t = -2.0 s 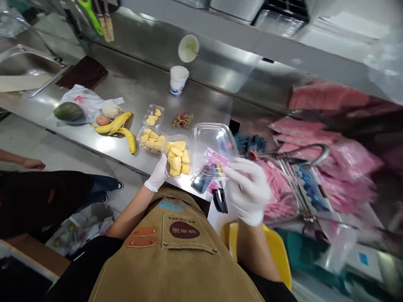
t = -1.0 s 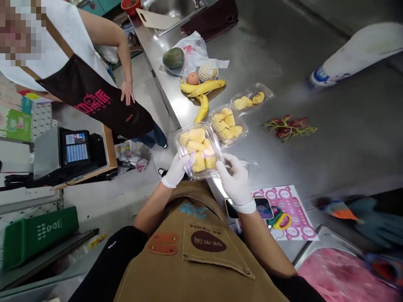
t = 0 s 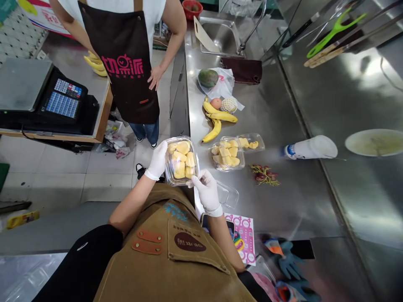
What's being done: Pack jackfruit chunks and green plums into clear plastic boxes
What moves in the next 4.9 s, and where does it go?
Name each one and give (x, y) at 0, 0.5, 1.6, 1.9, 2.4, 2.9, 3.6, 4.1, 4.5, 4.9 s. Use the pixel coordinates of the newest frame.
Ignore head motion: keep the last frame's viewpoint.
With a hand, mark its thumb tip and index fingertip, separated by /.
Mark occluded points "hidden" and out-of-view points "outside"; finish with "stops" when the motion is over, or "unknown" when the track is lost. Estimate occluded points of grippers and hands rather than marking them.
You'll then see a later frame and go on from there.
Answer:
clear plastic box filled with jackfruit: (181, 160) (184, 160) (234, 154) stops
clear plastic lid: (181, 159) (186, 158) (236, 153) (234, 152) (237, 151) stops
open clear plastic box: (227, 196) (227, 196) (227, 196) (227, 196) (231, 196) (237, 190) (224, 236) (220, 230) (242, 239) (223, 196)
left hand: (166, 140)/(174, 141) (177, 139)/(180, 142) (205, 177)/(199, 176) (205, 189)/(202, 185) (214, 189)/(201, 184) (216, 183)/(204, 178) unknown
right hand: (190, 174)/(197, 181) (197, 171)/(203, 173) (236, 165)/(236, 176) (238, 165)/(235, 172) (245, 178)/(232, 184) (248, 199)/(246, 201) (239, 270)/(244, 270) unknown

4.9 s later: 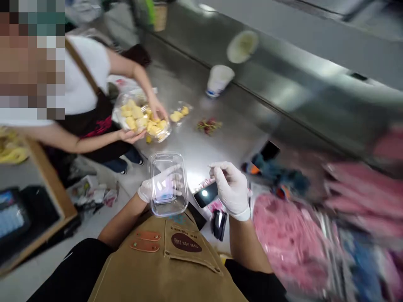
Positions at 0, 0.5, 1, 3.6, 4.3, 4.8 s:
open clear plastic box: (168, 185) (98, 214) (73, 253) outside outside (134, 300)
left hand: (155, 183)/(178, 169) (71, 231)/(95, 191) (52, 289)/(52, 248) outside outside outside
right hand: (214, 166)/(208, 170) (109, 186)/(133, 185) (70, 228)/(92, 212) outside outside outside

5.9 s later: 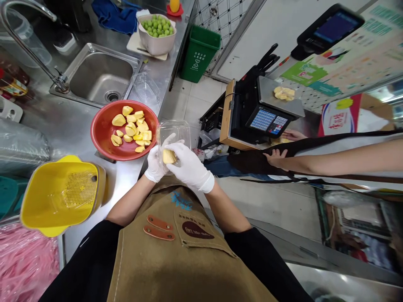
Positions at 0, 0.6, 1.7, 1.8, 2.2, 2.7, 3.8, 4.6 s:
open clear plastic box: (174, 144) (170, 142) (101, 146) (101, 146) (109, 142) (124, 145) (115, 143) (65, 159)
yellow jackfruit chunk: (168, 156) (162, 157) (107, 161) (107, 160) (115, 158) (133, 158) (124, 160) (89, 174)
yellow jackfruit chunk: hidden hidden hidden hidden (134, 111) (141, 147) (127, 150) (94, 159)
left hand: (158, 144)/(174, 134) (153, 141)/(172, 132) (78, 153)/(100, 133) (78, 153)/(99, 133) (89, 151)/(107, 132) (110, 153)/(119, 135) (99, 150)/(120, 135) (43, 180)/(67, 146)
right hand: (168, 164)/(161, 152) (164, 161)/(155, 153) (120, 125)/(118, 127) unknown

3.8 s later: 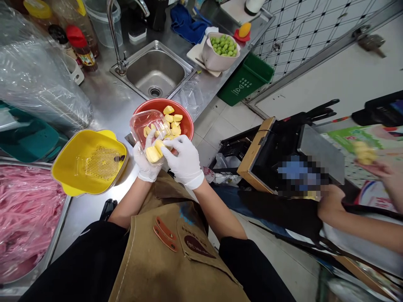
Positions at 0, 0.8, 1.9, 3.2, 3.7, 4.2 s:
open clear plastic box: (151, 136) (111, 134) (106, 134) (172, 150) (169, 150) (150, 140)
yellow jackfruit chunk: (152, 154) (123, 156) (120, 155) (164, 164) (161, 162) (148, 154)
yellow jackfruit chunk: (160, 147) (132, 144) (128, 143) hidden (175, 159) (158, 147)
yellow jackfruit chunk: hidden hidden hidden (164, 146) (162, 145) (142, 139)
left hand: (137, 137)/(157, 130) (90, 146)/(116, 123) (80, 149)/(110, 123) (160, 145)/(169, 137) (153, 141)/(171, 137) (134, 135)/(152, 128)
right hand: (162, 146)/(162, 144) (177, 135)/(175, 129) (147, 133)/(144, 133) (166, 151)/(159, 139) (183, 101)/(181, 98) (155, 116)/(155, 113)

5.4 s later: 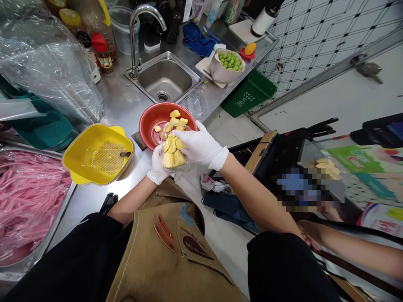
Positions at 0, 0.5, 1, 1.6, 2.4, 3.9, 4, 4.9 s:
open clear plastic box: (176, 151) (184, 156) (177, 153) (179, 153) (151, 141) (168, 144) stops
yellow jackfruit chunk: (168, 160) (173, 167) (167, 164) (171, 163) (150, 155) (164, 160) stops
yellow jackfruit chunk: (179, 158) (184, 167) (178, 162) (182, 162) (160, 149) (174, 155) stops
yellow jackfruit chunk: (169, 145) (178, 152) (170, 148) (173, 148) (145, 141) (161, 144) stops
yellow jackfruit chunk: (181, 143) (191, 153) (184, 148) (184, 149) (157, 133) (172, 140) stops
yellow jackfruit chunk: hidden (183, 120) (185, 121) (182, 132) (140, 128) (159, 131) stops
yellow jackfruit chunk: hidden hidden hidden hidden (175, 121) (171, 128) stops
left hand: (166, 142)/(175, 138) (174, 148)/(184, 145) (166, 146)/(178, 142) (169, 146)/(176, 141) (138, 138)/(146, 132) (157, 139)/(161, 132) (157, 139)/(162, 131) (157, 141)/(165, 134)
right hand: (178, 142)/(170, 136) (198, 121)/(194, 112) (185, 122)/(182, 119) (183, 136)/(180, 130) (181, 121)/(174, 118) (173, 132)/(169, 126) (174, 132)/(169, 126) (176, 131)/(173, 124)

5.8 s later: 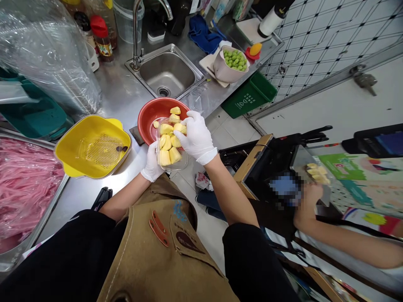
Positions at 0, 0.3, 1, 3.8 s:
open clear plastic box: (171, 144) (168, 143) (161, 139) (135, 134)
yellow jackfruit chunk: (164, 158) (163, 157) (157, 156) (137, 152)
yellow jackfruit chunk: (175, 155) hidden hidden (148, 142)
yellow jackfruit chunk: (165, 142) (163, 139) (155, 140) (127, 135)
yellow jackfruit chunk: (176, 141) hidden hidden (141, 124)
yellow jackfruit chunk: (166, 129) (163, 129) (157, 128) (120, 118)
yellow jackfruit chunk: (180, 128) (174, 140) hidden hidden
left hand: (162, 137)/(172, 133) (159, 137)/(170, 134) (152, 136)/(160, 133) (115, 130)/(137, 125)
right hand: (175, 132)/(180, 126) (168, 139)/(172, 133) (159, 145)/(157, 135) unknown

